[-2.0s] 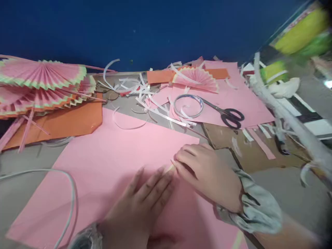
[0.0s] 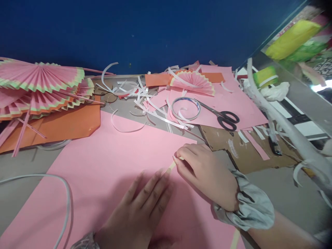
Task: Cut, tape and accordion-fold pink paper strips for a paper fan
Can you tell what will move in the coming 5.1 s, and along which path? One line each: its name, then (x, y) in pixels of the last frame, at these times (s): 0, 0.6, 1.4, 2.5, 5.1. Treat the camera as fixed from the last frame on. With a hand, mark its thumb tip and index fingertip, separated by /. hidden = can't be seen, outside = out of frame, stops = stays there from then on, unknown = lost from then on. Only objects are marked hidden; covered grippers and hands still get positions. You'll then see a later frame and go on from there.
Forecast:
pink paper sheet with yellow edges: (205, 214) (206, 214) (207, 211) (205, 213) (178, 189)
left hand: (174, 232)/(174, 186) (174, 232)/(173, 186) (172, 234)/(173, 188) (171, 235)/(173, 187) (160, 192)/(152, 196)
right hand: (179, 158)/(179, 163) (180, 157)/(180, 161) (180, 153)/(184, 158) (174, 160)/(184, 158) unknown

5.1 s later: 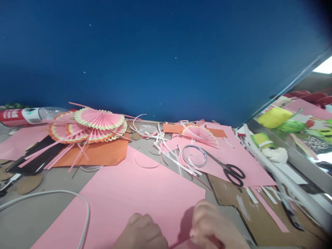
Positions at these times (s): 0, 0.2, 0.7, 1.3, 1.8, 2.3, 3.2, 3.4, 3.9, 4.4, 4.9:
pink paper sheet with yellow edges: (187, 245) (190, 234) (183, 219) (183, 232) (180, 219) stops
narrow pink paper strip: hidden hidden hidden (183, 172) (155, 214) (164, 217) (154, 190) (155, 194) (151, 192) stops
left hand: (168, 243)/(158, 248) (162, 224)/(153, 240) outside outside outside outside (161, 223)/(168, 235) (160, 218)/(162, 234) (158, 215)/(166, 226) (156, 213)/(163, 217) (156, 214)/(163, 215)

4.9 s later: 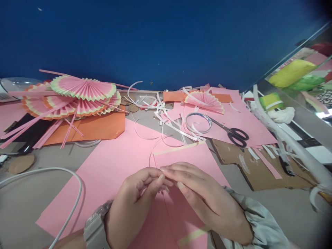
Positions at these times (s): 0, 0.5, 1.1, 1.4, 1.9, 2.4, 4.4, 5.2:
pink paper sheet with yellow edges: (187, 188) (187, 188) (187, 188) (187, 188) (187, 188) (187, 188) (187, 188) (217, 214)
pink paper sheet with yellow edges: hidden hidden hidden hidden hidden hidden (171, 230) (164, 234)
narrow pink paper strip: (155, 160) (155, 160) (157, 164) (171, 185) (218, 224) (182, 209) hidden hidden
white tape backing strip: hidden hidden hidden (181, 176) (273, 132) hidden hidden hidden
left hand: (163, 177)/(170, 177) (163, 177)/(170, 182) (167, 192)/(174, 196) (167, 191)/(168, 206) outside (177, 238)/(180, 246) (166, 247)/(177, 194) outside/(175, 193)
right hand: (181, 186)/(162, 172) (180, 188)/(164, 176) (179, 184)/(172, 187) (190, 175)/(185, 178) (305, 99)/(305, 127) (201, 205)/(175, 176) unknown

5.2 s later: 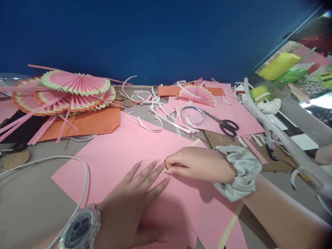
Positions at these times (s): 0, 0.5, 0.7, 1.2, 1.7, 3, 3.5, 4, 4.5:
pink paper sheet with yellow edges: (207, 194) (210, 195) (210, 196) (209, 197) (209, 198) (209, 199) (204, 199) (204, 200) (205, 202)
left hand: (162, 237)/(171, 180) (163, 232)/(169, 177) (163, 229)/(170, 177) (163, 227)/(169, 177) unknown

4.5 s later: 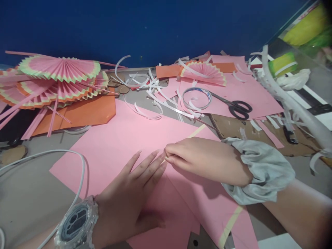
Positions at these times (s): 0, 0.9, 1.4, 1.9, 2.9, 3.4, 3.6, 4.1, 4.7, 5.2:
pink paper sheet with yellow edges: (210, 194) (207, 192) (206, 191) (207, 190) (209, 187) (209, 187) (208, 189) (216, 191) (217, 193) (218, 201)
pink paper sheet with yellow edges: (162, 207) (160, 214) (159, 212) (160, 211) (168, 195) (168, 195) (167, 196) (169, 200) (173, 199) (167, 207)
left hand: (168, 222)/(168, 165) (170, 219)/(167, 165) (166, 213)/(165, 166) (169, 216)/(167, 163) (168, 211)/(168, 164) (168, 210)/(169, 164) (168, 211)/(168, 163) (167, 198)/(175, 161) (175, 199)/(180, 159) (159, 213)/(166, 170)

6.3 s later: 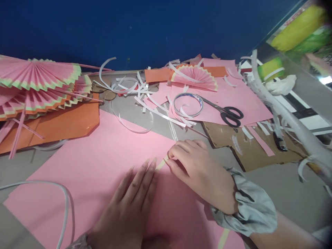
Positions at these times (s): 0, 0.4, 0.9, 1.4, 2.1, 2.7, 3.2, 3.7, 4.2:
left hand: (167, 234)/(159, 174) (167, 232)/(160, 176) (168, 233)/(167, 181) (169, 233)/(167, 181) (171, 238)/(162, 176) (170, 235)/(169, 182) stops
right hand: (170, 158)/(172, 163) (169, 158)/(171, 162) (170, 159)/(171, 163) (174, 157)/(177, 160) (173, 156)/(175, 161) (174, 155)/(176, 161) (174, 155)/(177, 161) stops

